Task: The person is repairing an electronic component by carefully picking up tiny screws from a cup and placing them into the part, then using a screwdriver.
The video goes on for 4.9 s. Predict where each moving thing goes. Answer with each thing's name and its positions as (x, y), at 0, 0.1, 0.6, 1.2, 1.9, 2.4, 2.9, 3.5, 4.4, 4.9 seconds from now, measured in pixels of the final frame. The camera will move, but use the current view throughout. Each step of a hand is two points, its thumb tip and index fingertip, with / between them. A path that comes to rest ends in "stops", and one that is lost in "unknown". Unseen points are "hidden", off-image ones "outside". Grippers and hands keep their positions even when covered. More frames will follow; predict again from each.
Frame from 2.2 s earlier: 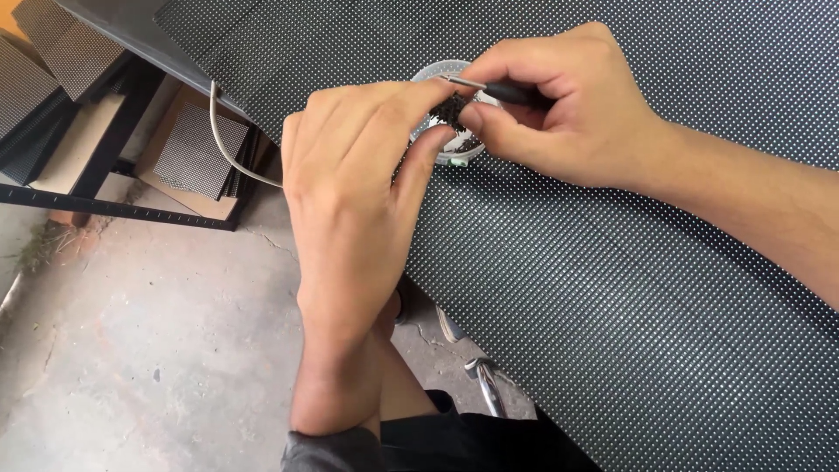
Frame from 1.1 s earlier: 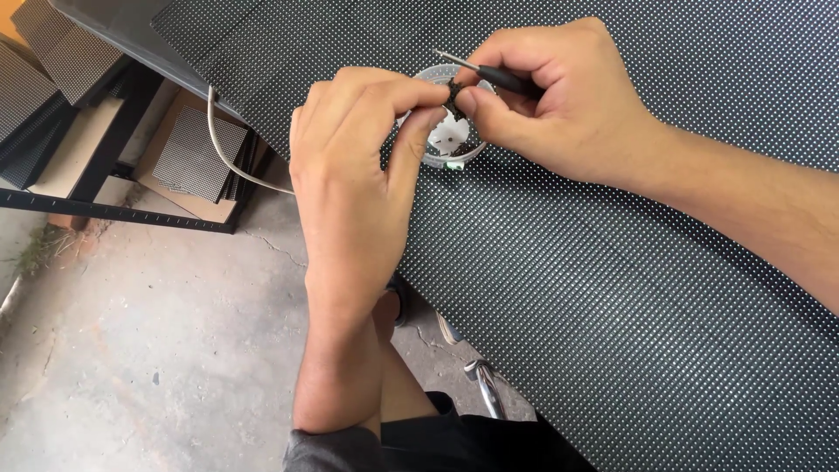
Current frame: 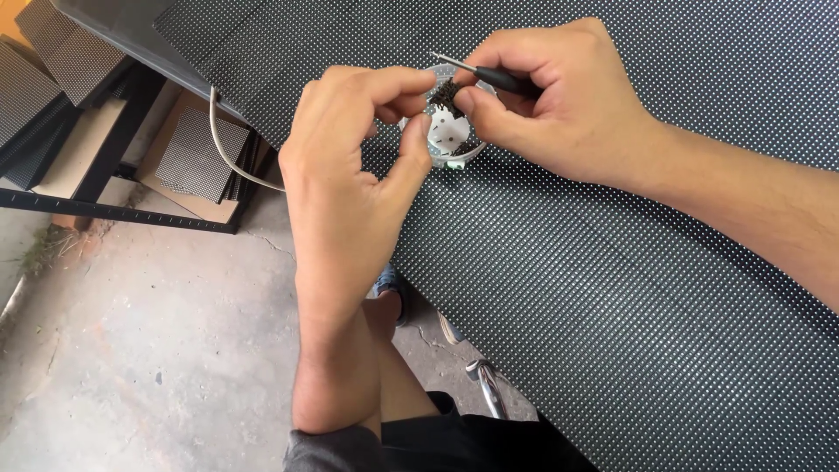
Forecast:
left hand: (420, 112)/(429, 84) (420, 114)/(427, 79) (438, 110)/(448, 68) (430, 103)/(435, 85) (434, 101)/(426, 112) (418, 105)/(426, 77) (406, 110)/(422, 76) (436, 104)/(446, 87) (408, 90)/(431, 78) (414, 110)/(430, 71)
right hand: (462, 93)/(462, 97) (459, 90)/(456, 95) (454, 96)/(448, 94) (453, 107)/(453, 84) (457, 105)/(451, 87) (459, 105)/(453, 87) (456, 108)/(450, 89) (453, 111)/(455, 92) (458, 110)/(450, 96) (459, 109)/(446, 95)

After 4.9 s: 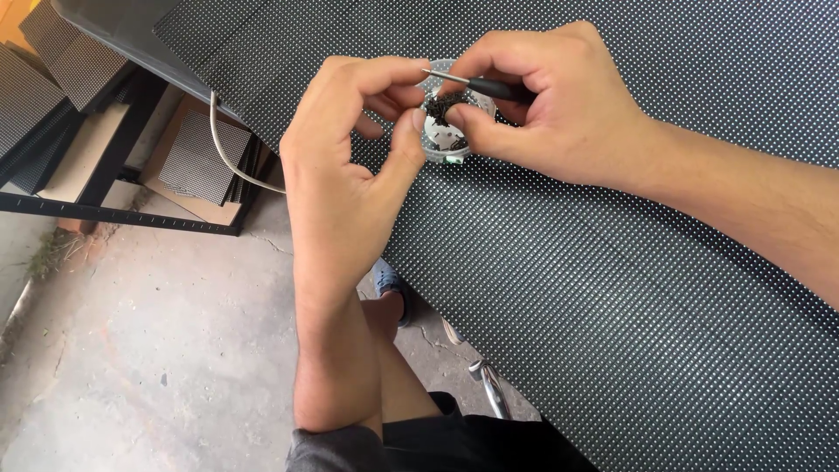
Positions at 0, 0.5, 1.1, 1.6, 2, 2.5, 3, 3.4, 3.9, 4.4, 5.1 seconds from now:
small black-handled screwdriver: (484, 85) (483, 85) (487, 65) (496, 52) (502, 52) (516, 63) (519, 67) (511, 63) (504, 59) stops
clump of tiny black screws: (443, 106) (443, 107) (451, 87) (457, 74) stops
left hand: (410, 112)/(425, 72) (409, 110)/(421, 78) (328, 140)/(359, 138) (383, 181)/(389, 157) (406, 175)/(400, 164) (416, 176)/(412, 119) (409, 168)/(417, 117) (398, 182)/(425, 113) (396, 179)/(412, 110) (388, 183)/(412, 110) (380, 182)/(392, 102)
right hand: (456, 109)/(442, 96) (453, 109)/(445, 98) (457, 89)/(456, 83) (468, 76)/(468, 76) (468, 77)/(468, 64) (472, 81)/(493, 94) (472, 82)/(524, 104) (469, 80)/(490, 91) (471, 84)/(468, 72) stops

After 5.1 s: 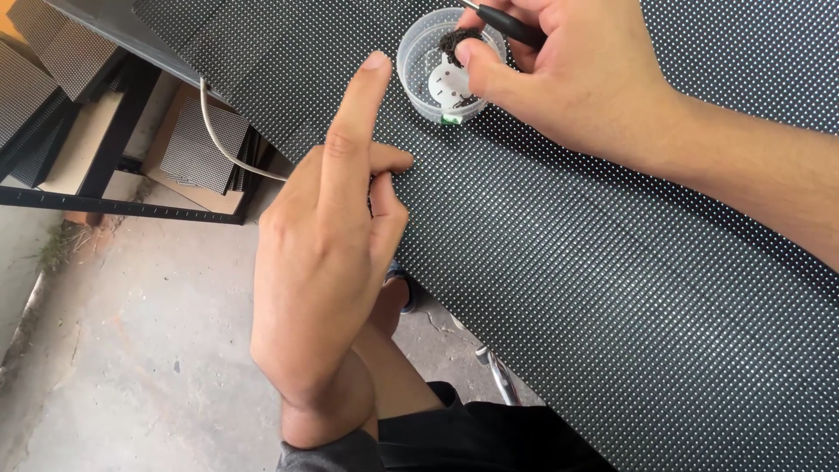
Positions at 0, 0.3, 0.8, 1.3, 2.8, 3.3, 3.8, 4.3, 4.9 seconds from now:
small black-handled screwdriver: (498, 20) (494, 34) (499, 28) (502, 27) outside outside (534, 16) stops
clump of tiny black screws: (458, 45) (445, 55) (444, 53) (442, 51) (464, 7) (462, 8) (464, 15) stops
left hand: (370, 165)/(377, 73) (386, 104)/(389, 65) (435, 70)/(430, 46) (426, 56)/(434, 25) (443, 121)/(475, 109) (450, 146)/(468, 136) (466, 154)/(476, 145) (461, 148)/(481, 152) (462, 155)/(485, 154)
right hand: (464, 56)/(466, 43) (455, 57)/(454, 46) (445, 53)/(447, 45) (447, 50)/(447, 42) (480, 5)/(485, 16) (478, 6)/(495, 26) (477, 15)/(535, 55) stops

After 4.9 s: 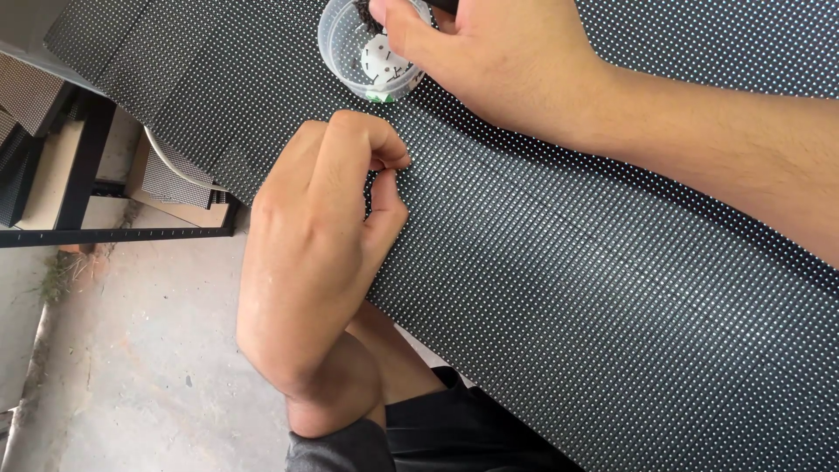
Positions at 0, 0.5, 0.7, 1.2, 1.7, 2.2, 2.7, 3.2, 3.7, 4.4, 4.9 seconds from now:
small black-handled screwdriver: (443, 4) outside outside (397, 3) outside outside outside outside outside outside outside
clump of tiny black screws: (368, 12) (364, 11) (352, 15) (340, 41) (335, 39) (339, 32) (349, 23) (354, 27) (355, 29) (365, 17) outside
left hand: (374, 164)/(391, 163) (352, 155)/(367, 149) (322, 83)/(324, 68) (325, 56)/(311, 24) (313, 48)/(315, 19) (322, 53)/(328, 68) (299, 68)/(305, 76) (314, 67)/(308, 89) (292, 67)/(316, 49) (260, 104)/(273, 83) (286, 99)/outside
right hand: (381, 4)/(453, 47) (383, 7)/(436, 35) (374, 14)/(369, 6) (345, 27)/(355, 31) (349, 22)/(359, 29) (351, 21)/(357, 30) (358, 6)/(370, 27) (360, 9)/(376, 30) (363, 10)/(381, 35) (373, 3)/(388, 34) outside

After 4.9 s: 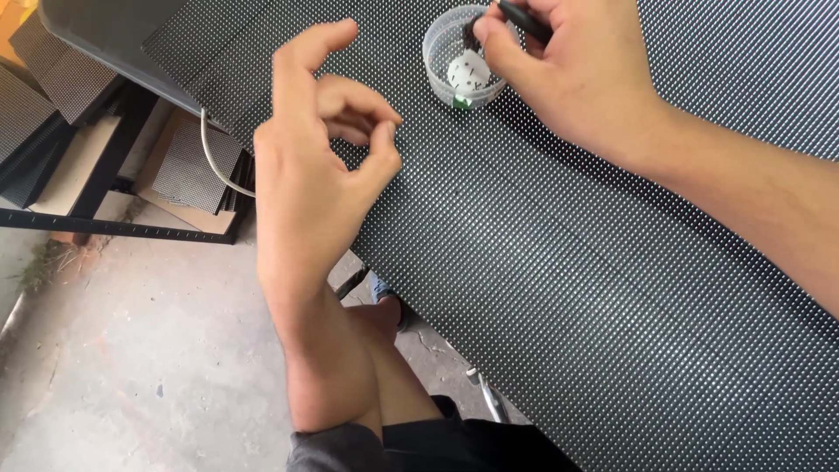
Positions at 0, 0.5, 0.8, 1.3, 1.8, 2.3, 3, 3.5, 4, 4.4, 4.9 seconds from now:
small black-handled screwdriver: (516, 14) (507, 6) (509, 7) (514, 7) (519, 3) (518, 5) (513, 15) (512, 27) (506, 30) stops
clump of tiny black screws: (473, 33) (466, 26) (467, 27) (474, 25) (479, 19) (476, 21) (461, 32) (455, 45) stops
clear plastic cup: (468, 58) (468, 58) (468, 58) (468, 58) (468, 58) (468, 58) (468, 58) (461, 55) (441, 63) (444, 61) (442, 56)
left hand: (385, 123)/(351, 34) (371, 113)/(385, 45) (382, 114)/(404, 38) (402, 95)/(427, 44) (409, 90)/(442, 35) (419, 81)/(456, 20) (418, 52)/(428, 36) (411, 67)/(434, 26) (453, 62)/(448, 47) (437, 45)/(449, 39) (442, 38)/(444, 49)
right hand: (485, 24)/(496, 43) (476, 14)/(485, 33) (479, 14)/(484, 34) (487, 13)/(494, 34) (494, 7)/(498, 35) (489, 9)/(495, 38) (475, 19)/(480, 35) (471, 32)/(470, 41) (465, 40)/(465, 48) (464, 45)/(461, 56) (460, 48)/(461, 59)

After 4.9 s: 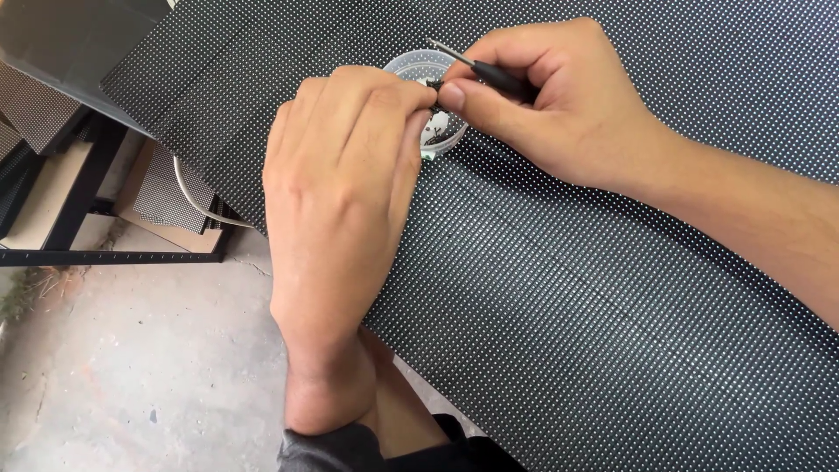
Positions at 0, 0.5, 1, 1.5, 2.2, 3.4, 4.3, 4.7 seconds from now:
small black-handled screwdriver: (488, 73) (485, 74) (484, 74) (481, 71) (490, 51) (499, 59) stops
clump of tiny black screws: (434, 90) (431, 101) (432, 100) (430, 95) (439, 72) stops
left hand: (422, 96)/(425, 106) (428, 105)/(429, 96) (414, 102)/(427, 90) (385, 98)/(413, 93) (406, 164)/(450, 159) (424, 171)/(482, 132) (435, 168)/(492, 119) (423, 184)/(489, 138)
right hand: (443, 92)/(445, 102) (438, 97)/(444, 104) (438, 99)/(442, 101) (438, 94)/(443, 98) (452, 65)/(457, 83) (466, 73)/(469, 76) (459, 75)/(505, 102) (459, 74)/(498, 99)

